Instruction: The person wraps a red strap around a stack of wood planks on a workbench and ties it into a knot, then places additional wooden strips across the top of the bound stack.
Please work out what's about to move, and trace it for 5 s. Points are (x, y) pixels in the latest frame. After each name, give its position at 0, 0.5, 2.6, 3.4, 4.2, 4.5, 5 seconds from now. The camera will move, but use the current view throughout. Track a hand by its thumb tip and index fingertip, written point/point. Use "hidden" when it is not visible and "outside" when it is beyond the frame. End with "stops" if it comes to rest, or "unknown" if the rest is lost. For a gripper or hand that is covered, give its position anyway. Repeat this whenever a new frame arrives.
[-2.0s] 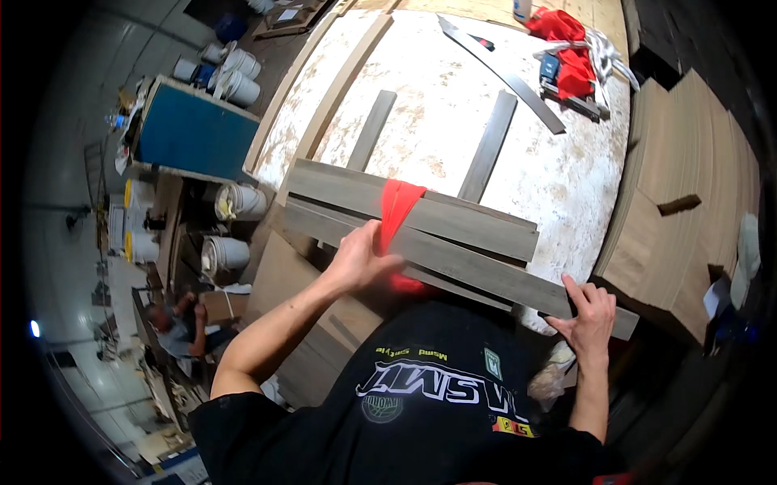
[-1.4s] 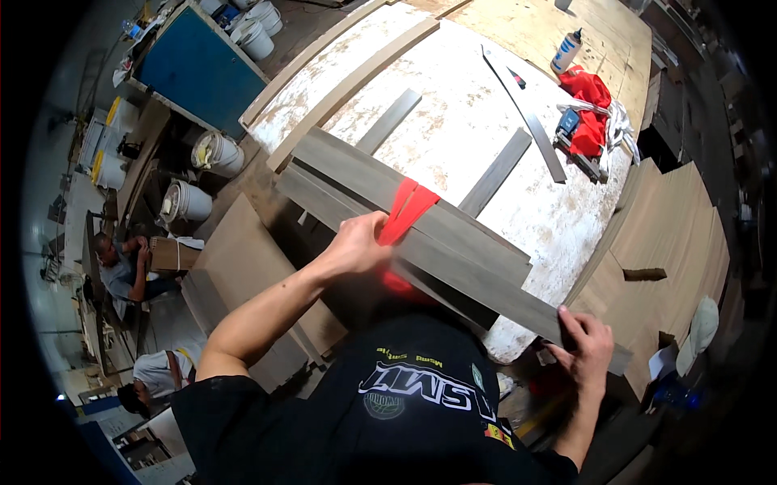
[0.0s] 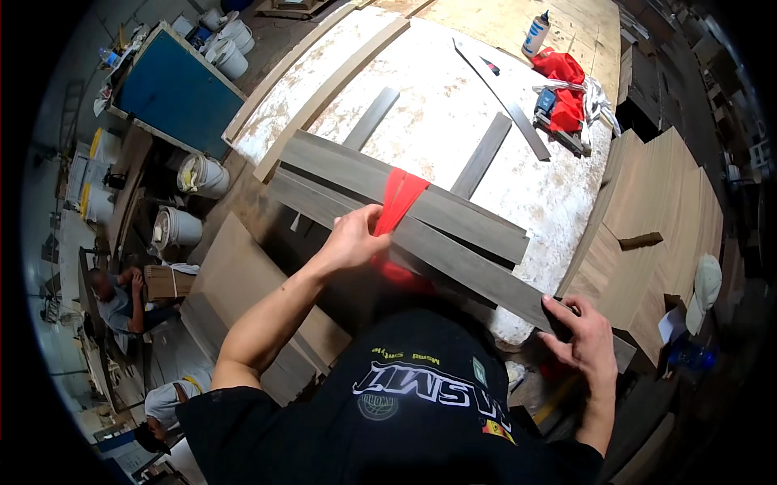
red fabric strap: (396, 204) (395, 203) (374, 206) stops
long grey wooden strip: (504, 287) (517, 279) (468, 305) (482, 295) (481, 285) (474, 288) (471, 285)
left hand: (387, 235)/(385, 218) (384, 236)/(379, 221) (372, 242)/(362, 240) (365, 240)/(362, 236) (352, 233)/(350, 231) (352, 234)/(348, 229) (361, 231)/(353, 226)
right hand: (547, 335)/(549, 300) (558, 320)/(553, 281) (500, 343)/(504, 309) (510, 329)/(511, 294) (510, 317)/(506, 281) (504, 322)/(502, 288) (518, 324)/(528, 286)

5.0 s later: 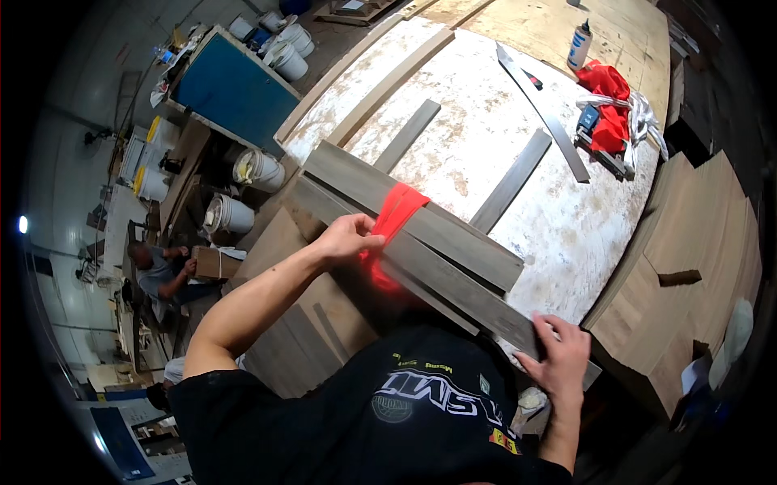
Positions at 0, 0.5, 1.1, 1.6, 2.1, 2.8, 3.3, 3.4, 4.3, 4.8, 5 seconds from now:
red fabric strap: (393, 216) (395, 213) (392, 215) (388, 210) (392, 216) (395, 217) (394, 214) (395, 213) (390, 202) (388, 196) (385, 195)
long grey wooden strip: (482, 307) (486, 308) (484, 301) (476, 300) (482, 304) (496, 300) (482, 297) (480, 297) (474, 292) (466, 287) (459, 290)
left hand: (383, 240)/(377, 234) (383, 238)/(375, 232) (384, 237)/(367, 233) (375, 232)/(367, 227) (371, 243)/(364, 239) (379, 239)/(370, 242) (378, 237)/(369, 237) (379, 233)/(371, 234) (375, 218)/(366, 219) (372, 213)/(367, 210) (369, 213)/(365, 208)
right hand: (523, 354)/(538, 317) (530, 361)/(551, 327) (532, 355)/(553, 321) (524, 362)/(547, 325) (540, 375)/(563, 341) (561, 379)/(585, 343) (537, 372)/(556, 350) (536, 372)/(556, 349) (532, 359)/(555, 335) (522, 357)/(545, 334) (512, 363)/(535, 342)

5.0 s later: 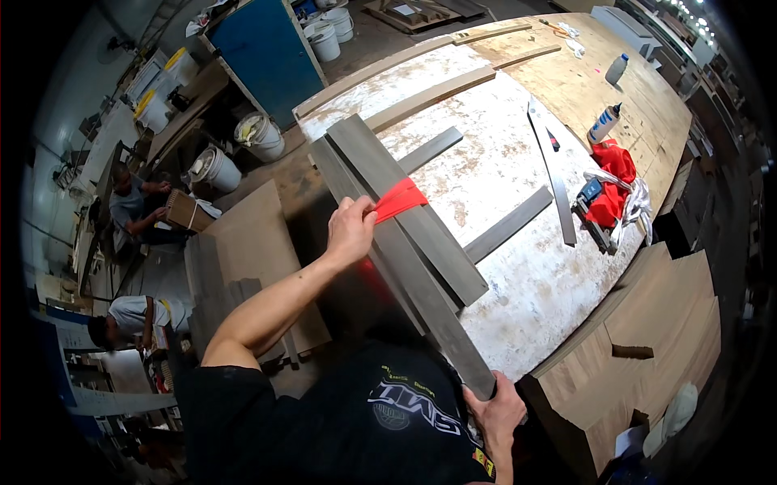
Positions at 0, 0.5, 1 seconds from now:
long grey wooden strip: (436, 309) (439, 306) (455, 332)
right hand: (468, 388)/(494, 373) (472, 381)/(500, 364) (546, 401)/(533, 382)

